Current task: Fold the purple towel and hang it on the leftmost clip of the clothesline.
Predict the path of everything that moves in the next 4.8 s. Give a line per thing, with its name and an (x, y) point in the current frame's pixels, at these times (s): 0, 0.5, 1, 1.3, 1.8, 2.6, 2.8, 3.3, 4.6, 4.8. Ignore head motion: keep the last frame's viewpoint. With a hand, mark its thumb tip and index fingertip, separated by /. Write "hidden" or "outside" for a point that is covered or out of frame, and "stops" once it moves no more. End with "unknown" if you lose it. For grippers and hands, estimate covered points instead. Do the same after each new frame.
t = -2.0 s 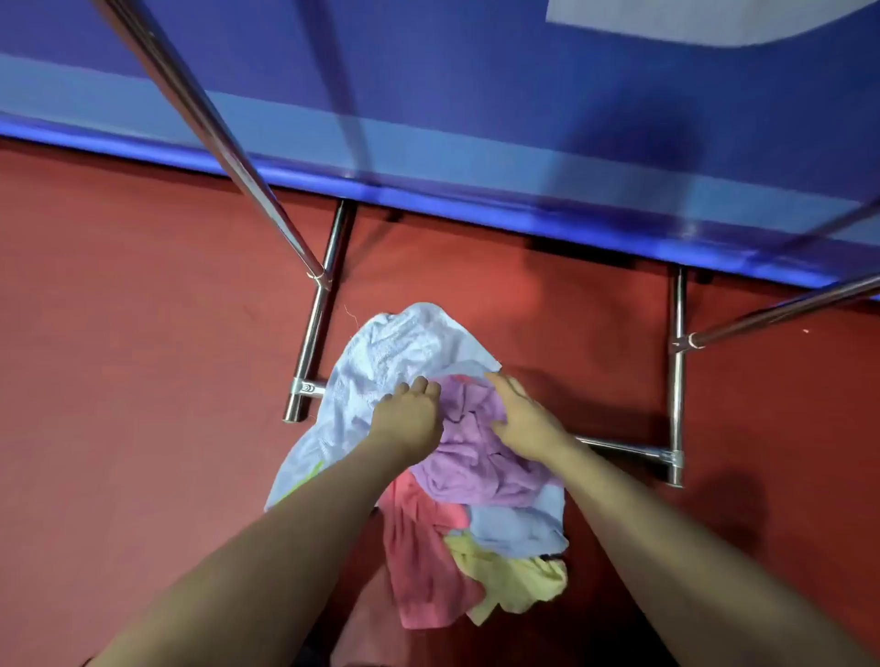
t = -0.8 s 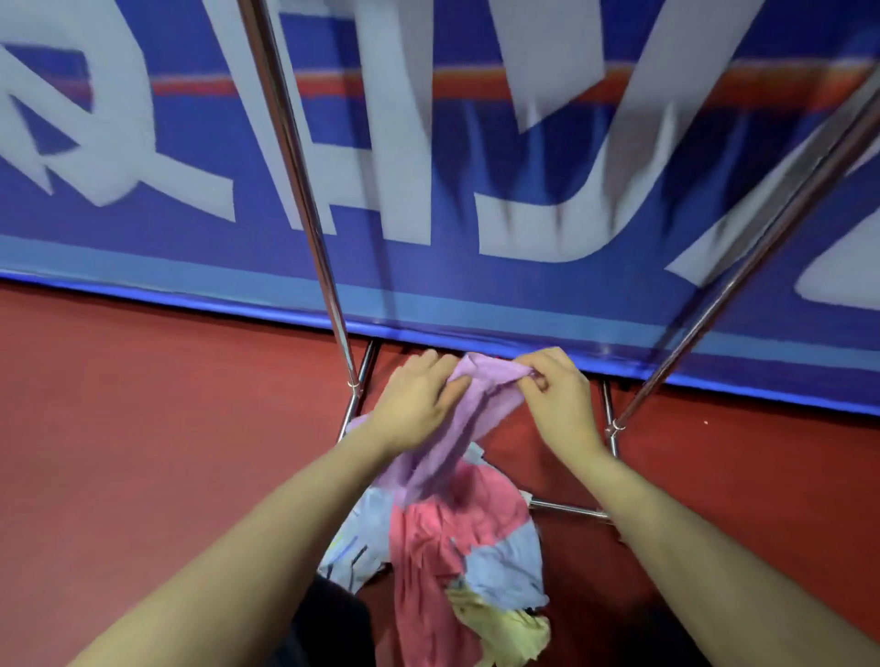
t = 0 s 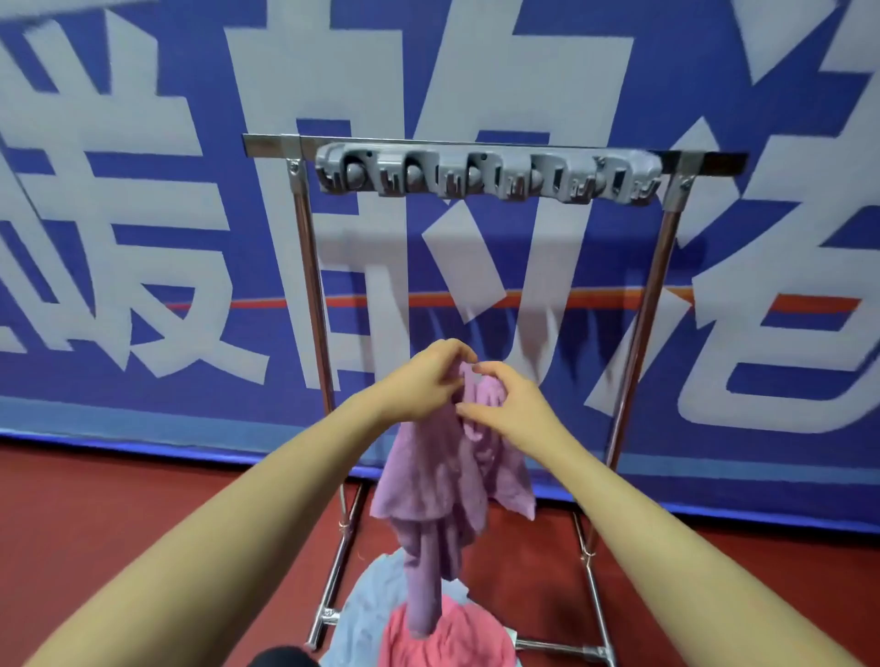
purple towel: (440, 481) (472, 451) (455, 453) (451, 448) (494, 436) (472, 440) (477, 441) (493, 469) (466, 449) (460, 424)
left hand: (456, 378)/(471, 360) (425, 398)/(421, 400) (451, 362)/(465, 354) (429, 350)/(434, 329) (475, 393)/(467, 371) (395, 319)/(401, 318) (406, 321)/(423, 320) (491, 379)/(483, 394) (359, 315)/(382, 306) (357, 314)/(360, 292)
right hand: (456, 407)/(462, 374) (501, 339)/(497, 344) (456, 380)/(465, 359) (481, 340)/(473, 343) (513, 340)/(501, 339) (574, 361)/(559, 327) (561, 368)/(540, 324) (524, 359)/(501, 319) (588, 328)/(575, 331) (608, 323)/(594, 327)

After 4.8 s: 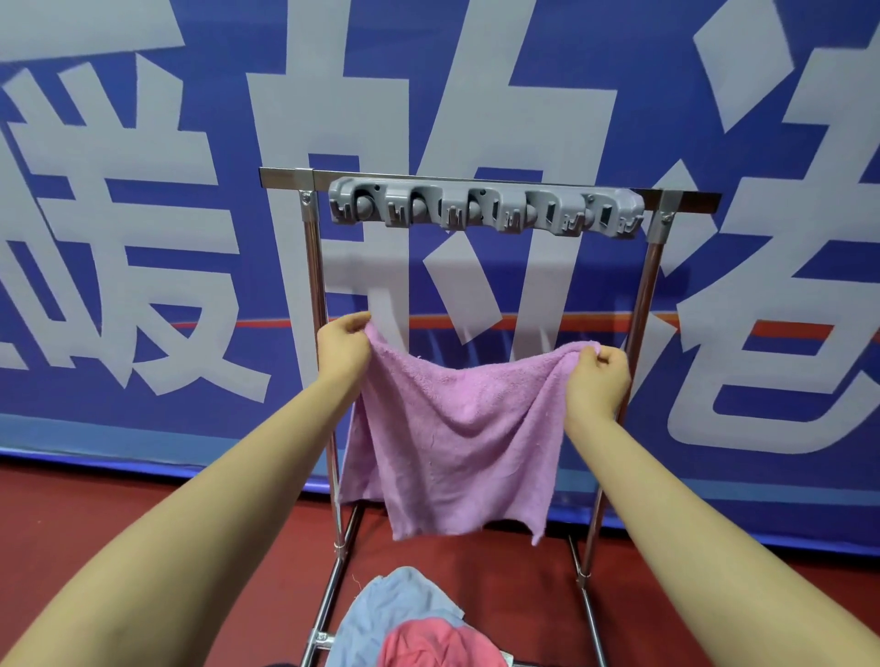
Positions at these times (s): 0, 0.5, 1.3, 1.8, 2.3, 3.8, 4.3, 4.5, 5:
left hand: (364, 335)/(367, 314) (343, 319)/(362, 308) (365, 329)/(357, 336) (355, 328)/(362, 318) (340, 342)/(354, 343) (342, 334)/(349, 333) (339, 333)/(350, 329) (334, 335)/(347, 343) (329, 344)/(343, 346)
right hand: (598, 346)/(585, 350) (602, 359)/(586, 325) (594, 356)/(584, 351) (590, 347)/(581, 344) (589, 353)/(578, 355) (595, 346)/(586, 345) (594, 348)/(584, 349) (598, 350)/(581, 352) (601, 372)/(580, 365)

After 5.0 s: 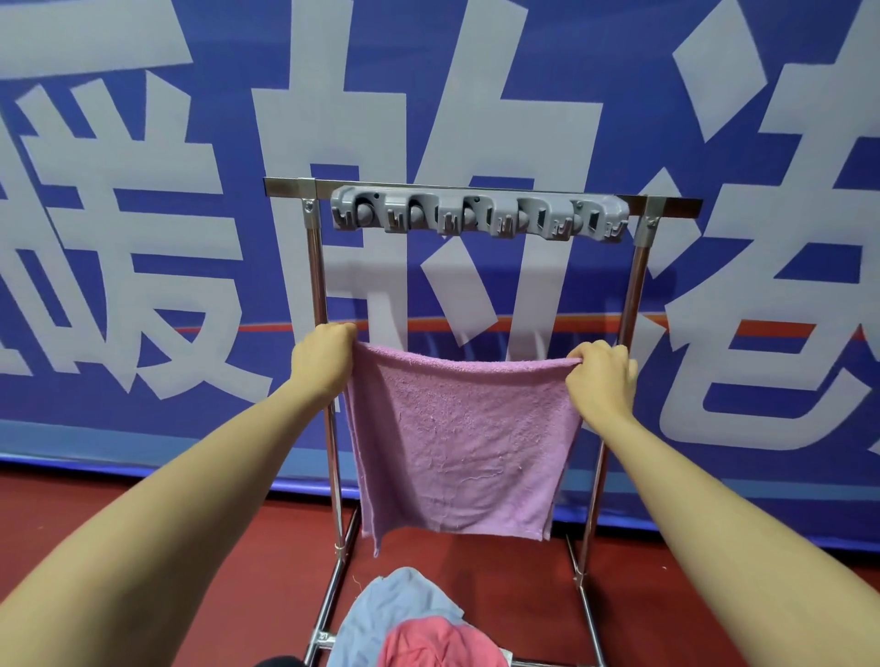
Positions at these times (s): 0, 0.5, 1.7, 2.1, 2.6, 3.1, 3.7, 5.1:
purple towel: (461, 446) (458, 449) (498, 426) (492, 436) (470, 429) (466, 424) (472, 441) (457, 452)
left hand: (332, 343)/(346, 345) (432, 340)/(450, 338) (484, 406)/(450, 403) (446, 344)/(430, 347) (412, 334)/(415, 321) (432, 334)/(435, 333) (466, 340)/(446, 332) (461, 360)/(470, 353)
right hand: (590, 367)/(571, 361) (499, 353)/(482, 351) (531, 314)/(532, 314) (546, 337)/(548, 336) (525, 338)/(529, 337) (544, 348)/(522, 342) (476, 346)/(476, 344) (506, 368)/(497, 360)

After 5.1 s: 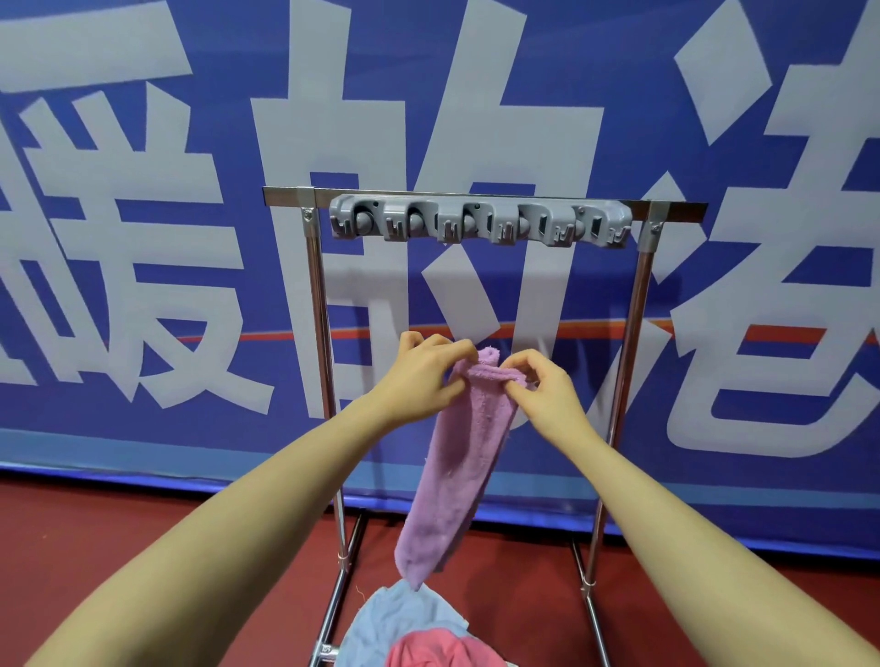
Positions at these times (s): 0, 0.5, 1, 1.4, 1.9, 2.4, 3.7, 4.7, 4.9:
purple towel: (458, 465) (467, 481) (483, 462) (484, 423) (411, 429) (408, 410) (319, 258) (338, 263) (341, 265)
left hand: (461, 371)/(471, 363) (450, 382)/(452, 371) (460, 371)/(448, 350) (479, 394)/(469, 383) (428, 348)/(435, 339) (395, 335)/(398, 328) (294, 203)/(300, 188) (319, 254)/(316, 231) (308, 247)/(308, 234)
right hand: (508, 378)/(498, 370) (495, 378)/(491, 376) (492, 354)/(495, 356) (518, 305)/(513, 302) (459, 395)/(455, 341) (452, 328)/(446, 328) (350, 209)/(368, 198) (370, 271)/(359, 219) (376, 276)/(365, 224)

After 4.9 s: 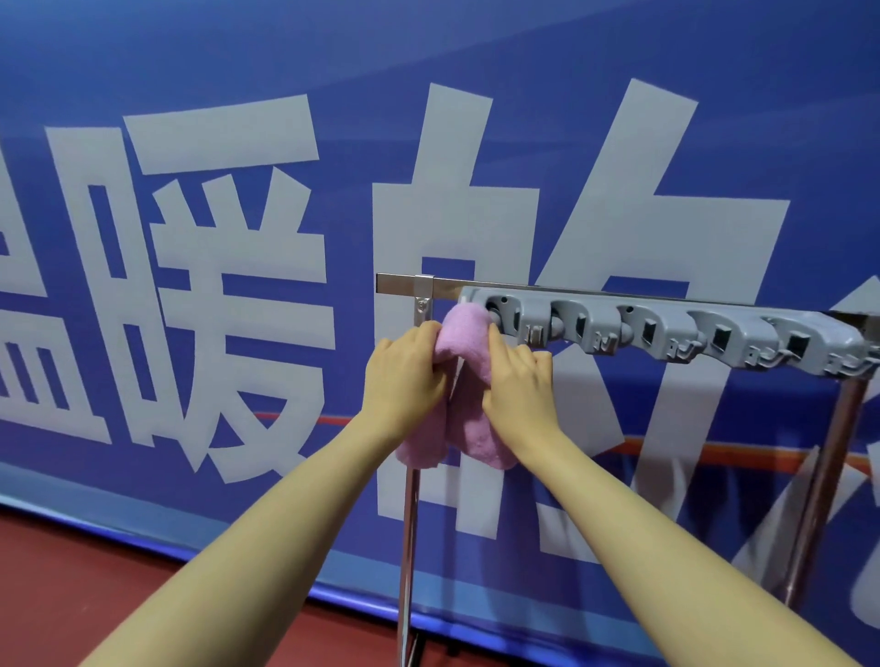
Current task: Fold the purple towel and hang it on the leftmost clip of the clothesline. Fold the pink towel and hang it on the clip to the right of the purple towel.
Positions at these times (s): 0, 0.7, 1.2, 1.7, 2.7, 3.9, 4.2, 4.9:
purple towel: (461, 369) (461, 375) (475, 396) stops
left hand: (436, 353)/(436, 337) (439, 426)/(421, 399) (466, 540)/(446, 492) outside outside outside outside/(615, 662) (631, 596)/(605, 606)
right hand: (505, 387)/(497, 325) (481, 427)/(495, 421) (513, 531)/(521, 514) outside outside outside outside/(667, 662) (663, 615)/(676, 595)

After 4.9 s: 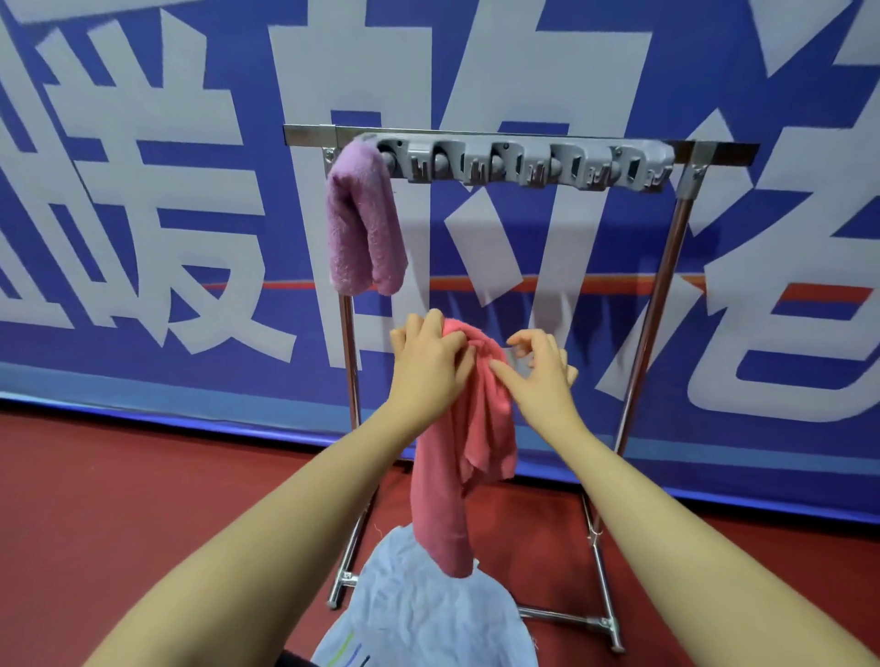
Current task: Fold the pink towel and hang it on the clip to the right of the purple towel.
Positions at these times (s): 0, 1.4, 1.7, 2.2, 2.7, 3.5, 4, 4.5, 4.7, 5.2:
pink towel: (461, 437) (453, 399) (453, 394) (472, 408) (448, 401) (486, 394) (432, 416) (456, 422) (451, 428) (477, 392)
left hand: (468, 342)/(454, 354) (488, 280)/(475, 317) (482, 269)/(473, 305) (444, 296)/(461, 280) (468, 293)/(477, 276) (470, 306)/(464, 318) (468, 317)/(466, 315) (431, 328)/(442, 325) (401, 315)/(411, 310) (363, 297)/(394, 275)
right hand: (492, 355)/(505, 345) (503, 322)/(514, 330) (494, 328)/(495, 328) (548, 295)/(540, 296) (482, 311)/(482, 326) (528, 300)/(532, 297) (473, 318)/(471, 325) (506, 329)/(496, 319) (553, 334)/(537, 315) (612, 323)/(611, 287)

